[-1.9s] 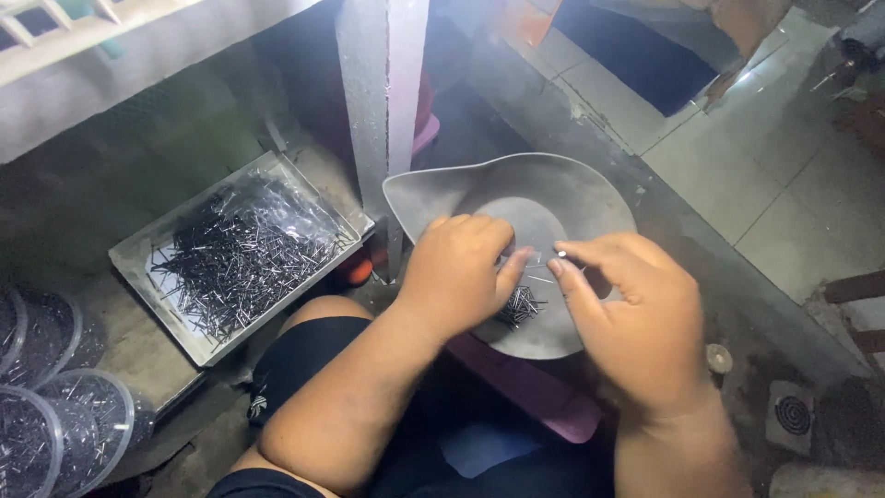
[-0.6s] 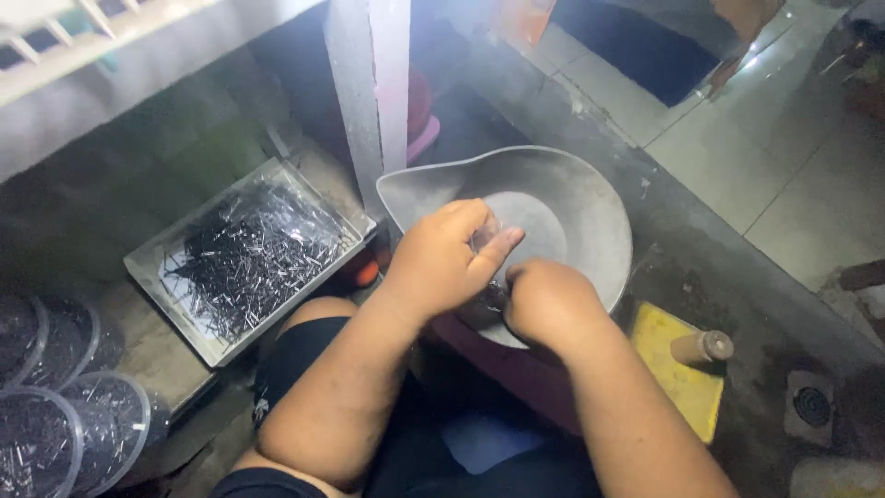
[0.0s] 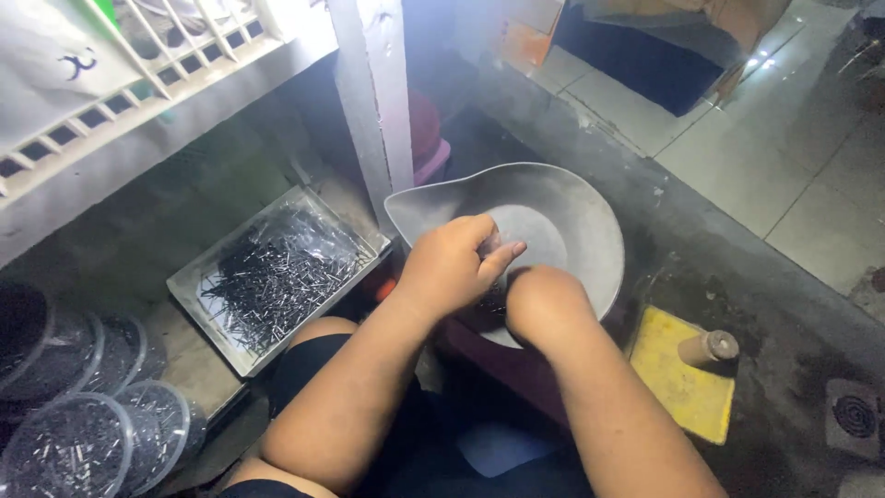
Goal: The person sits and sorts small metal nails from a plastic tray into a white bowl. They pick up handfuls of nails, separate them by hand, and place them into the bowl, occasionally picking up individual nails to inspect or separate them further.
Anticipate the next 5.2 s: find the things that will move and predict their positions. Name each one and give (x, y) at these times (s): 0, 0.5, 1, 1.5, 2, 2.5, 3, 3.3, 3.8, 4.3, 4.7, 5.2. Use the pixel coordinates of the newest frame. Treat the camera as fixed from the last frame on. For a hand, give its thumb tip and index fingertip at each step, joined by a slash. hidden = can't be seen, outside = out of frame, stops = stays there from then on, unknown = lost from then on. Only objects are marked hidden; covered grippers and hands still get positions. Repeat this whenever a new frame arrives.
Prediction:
small clear bag of nails: (492, 246) (491, 248) (504, 256) (516, 257) (505, 254) (498, 240) (488, 245) (497, 252) (510, 256) (490, 243) (485, 244) (496, 258)
left hand: (514, 251)/(487, 251) (514, 255)/(488, 255) (518, 264)/(499, 256) (523, 273)/(509, 260) (527, 261)/(510, 258) (520, 249)/(495, 247) (512, 251)/(491, 252) (515, 257)/(495, 253) (521, 257)/(498, 258) (503, 251)/(492, 247) (504, 251)/(494, 243) (524, 273)/(508, 260)
right hand: (518, 301)/(521, 308) (539, 281)/(533, 270) (564, 256)/(550, 243) (551, 252)/(539, 236) (546, 277)/(544, 270) (516, 310)/(523, 312) (546, 265)/(543, 260) (553, 260)/(551, 259) (540, 267)/(523, 237) (522, 307)/(527, 299) (531, 295)/(523, 281) (565, 247)/(557, 232)

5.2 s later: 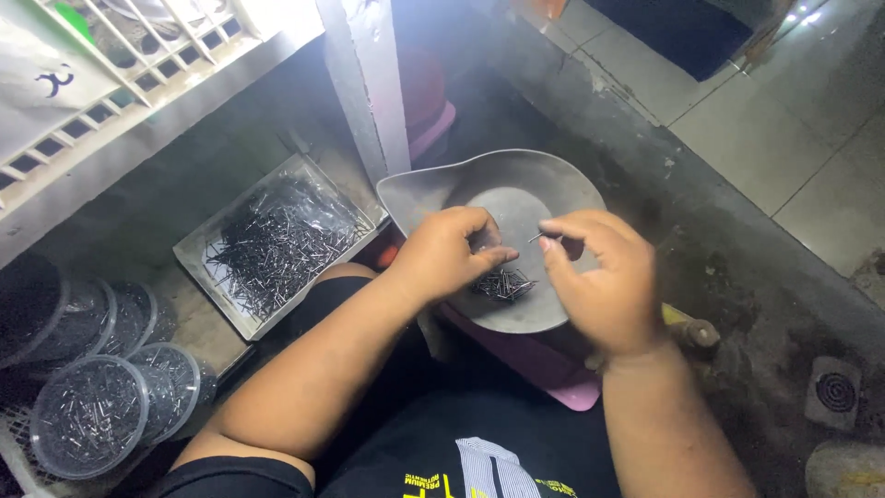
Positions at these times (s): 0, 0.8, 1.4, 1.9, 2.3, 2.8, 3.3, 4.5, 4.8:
small clear bag of nails: (483, 241) (487, 247) (461, 231) (462, 235) (471, 238) (473, 241) (480, 240) (485, 247) (489, 250)
pinch of metal nails: hidden hidden hidden hidden hidden (542, 239) (526, 249) (519, 230) hidden
left hand: (509, 257)/(494, 243) (514, 261)/(500, 249) (479, 237)/(481, 220) (486, 234)/(489, 227) (497, 246)/(489, 239) (504, 247)/(482, 245) (507, 243)/(485, 244) (521, 248)/(489, 262) (514, 252)/(494, 263)
right hand: (547, 238)/(539, 224) (523, 238)/(522, 228) (509, 300)/(521, 283) (521, 289)/(525, 294) (517, 294)/(517, 297) (551, 242)/(545, 232) (534, 261)/(531, 249) (521, 236)/(511, 226) (510, 241)/(510, 225)

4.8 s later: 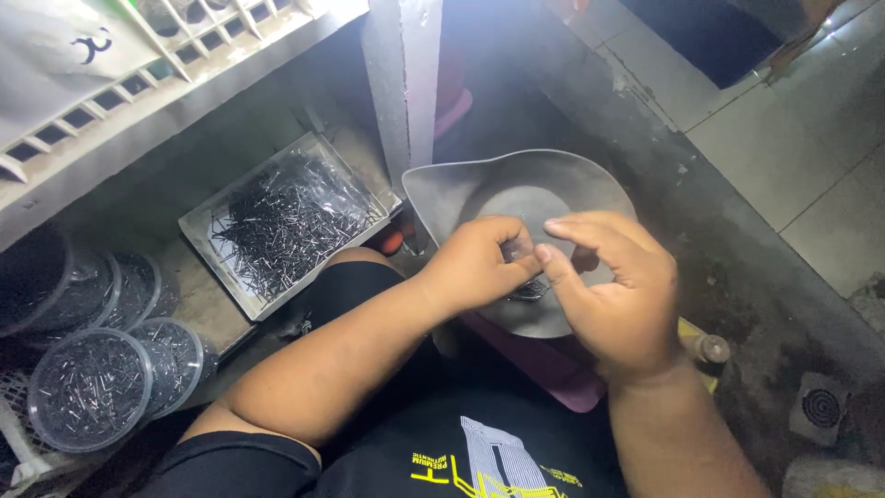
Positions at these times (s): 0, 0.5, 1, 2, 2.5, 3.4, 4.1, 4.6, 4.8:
small clear bag of nails: (516, 250) (488, 224) (499, 228) (522, 249) (527, 254) (504, 230) (500, 241) (508, 243) (499, 242)
left hand: (542, 255)/(520, 264) (512, 235)/(502, 222) (523, 236)/(517, 229) (546, 256)/(527, 257) (558, 264)/(536, 265) (531, 242)/(525, 233) (528, 256)/(514, 244) (536, 259)/(519, 248) (529, 249)/(518, 239)
right hand: (547, 245)/(550, 229) (510, 298)/(520, 285) (535, 269)/(530, 257) (569, 248)/(571, 244) (562, 245)/(565, 235) (519, 286)/(522, 281) (577, 244)/(565, 234) (554, 257)/(540, 238) (566, 252)/(558, 229)

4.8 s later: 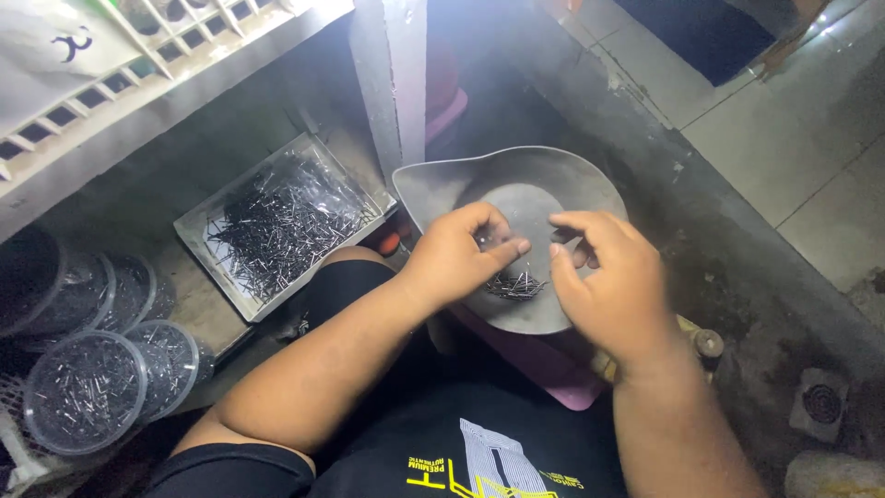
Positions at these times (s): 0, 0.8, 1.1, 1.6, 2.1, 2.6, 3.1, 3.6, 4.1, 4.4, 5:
small clear bag of nails: (488, 238) (488, 234) (492, 236) (501, 242) (506, 247) (479, 234) (479, 232) (475, 228) (495, 236) (503, 244) (473, 225)
left hand: (518, 245)/(507, 235) (516, 232)/(492, 245) (522, 240)/(496, 247) (528, 252)/(504, 250) (533, 261)/(515, 259) (504, 240)/(484, 238) (507, 236)/(487, 236) (503, 231)/(484, 228) (524, 247)/(506, 240) (530, 257)/(513, 247) (497, 234)/(491, 211)
right hand: (554, 247)/(546, 224) (531, 289)/(529, 289) (535, 290)/(528, 291) (593, 231)/(585, 229) (539, 241)/(544, 226) (521, 229)/(512, 254) (507, 288)/(507, 279) (517, 280)/(521, 275) (560, 224)/(561, 221) (538, 240)/(538, 224) (524, 285)/(526, 270)

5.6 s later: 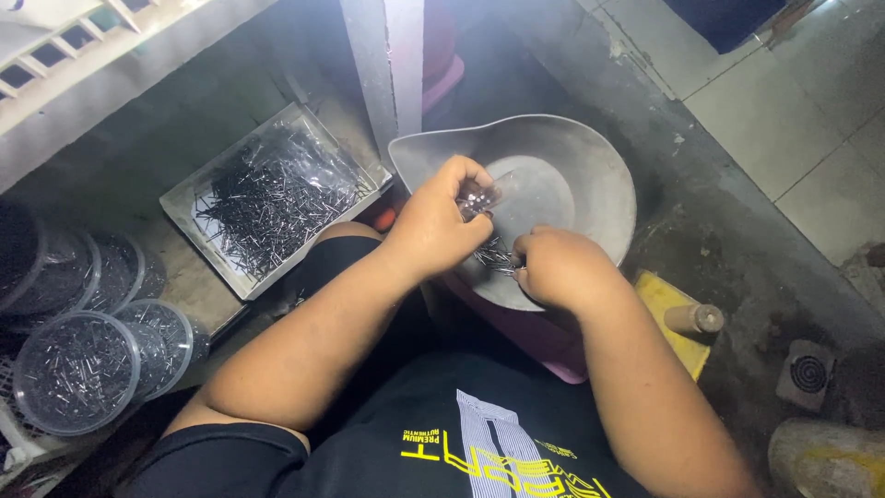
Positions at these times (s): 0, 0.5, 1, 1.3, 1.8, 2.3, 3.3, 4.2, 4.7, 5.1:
small clear bag of nails: (477, 201) (484, 207) (487, 209) (489, 211) (499, 215) (500, 217) (484, 210) (485, 206) (499, 203) (499, 204)
pinch of metal nails: hidden hidden hidden hidden (568, 204) (548, 210) hidden hidden hidden hidden
pinch of metal nails: hidden hidden hidden hidden hidden hidden hidden hidden (563, 192) (548, 204)
left hand: (483, 222)/(487, 187) (495, 227)/(495, 195) (501, 228)/(498, 195) (502, 228)/(505, 196) (507, 229)/(513, 196) (510, 232)/(516, 200) (499, 216)/(507, 195) (500, 217)/(509, 188) (491, 215)/(511, 184) (482, 223)/(513, 184)
right hand: (524, 274)/(523, 258) (527, 267)/(529, 265) (532, 266)/(533, 268) (546, 237)/(538, 231) (598, 204)/(581, 196) (561, 204)/(552, 202) (526, 266)/(525, 248) (529, 243)/(531, 237) (577, 197)/(570, 187) (567, 221)/(566, 207)

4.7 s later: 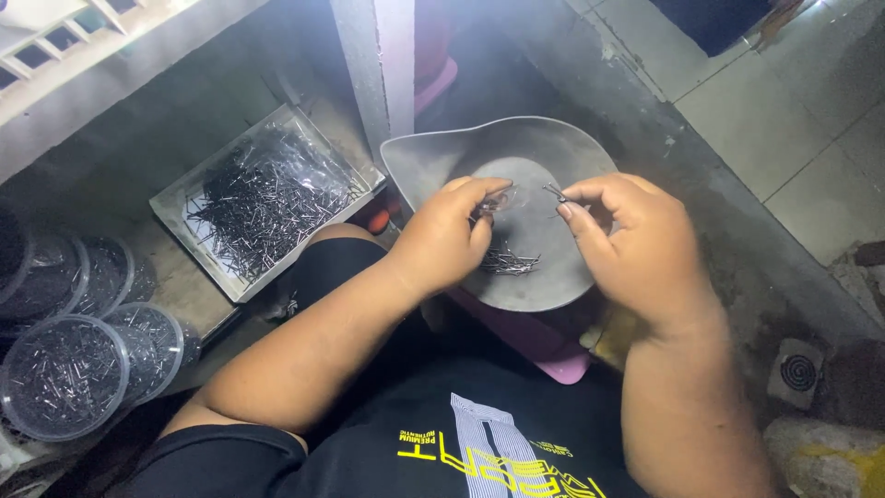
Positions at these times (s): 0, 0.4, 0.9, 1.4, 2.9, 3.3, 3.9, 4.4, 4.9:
small clear bag of nails: (494, 205) (493, 206) (495, 207) (498, 213) (528, 226) (535, 229) (534, 226) (531, 231) (525, 232)
pinch of metal nails: (557, 194) (542, 205) (540, 204) (542, 195) hidden hidden hidden hidden hidden
left hand: (486, 217)/(506, 185) (477, 224)/(508, 186) (479, 227)/(509, 188) (486, 231)/(516, 195) (510, 230)/(520, 218) (521, 235)/(527, 220) (512, 230)/(516, 221) (514, 235)/(523, 220) (515, 243)/(505, 236)
right hand: (571, 198)/(564, 189) (562, 222)/(560, 208) (550, 213)/(544, 198) (547, 199)/(547, 188) (521, 244)/(533, 230) (521, 247)/(536, 232) (530, 243)/(537, 230) (519, 249)/(528, 233) (523, 250)/(533, 224)

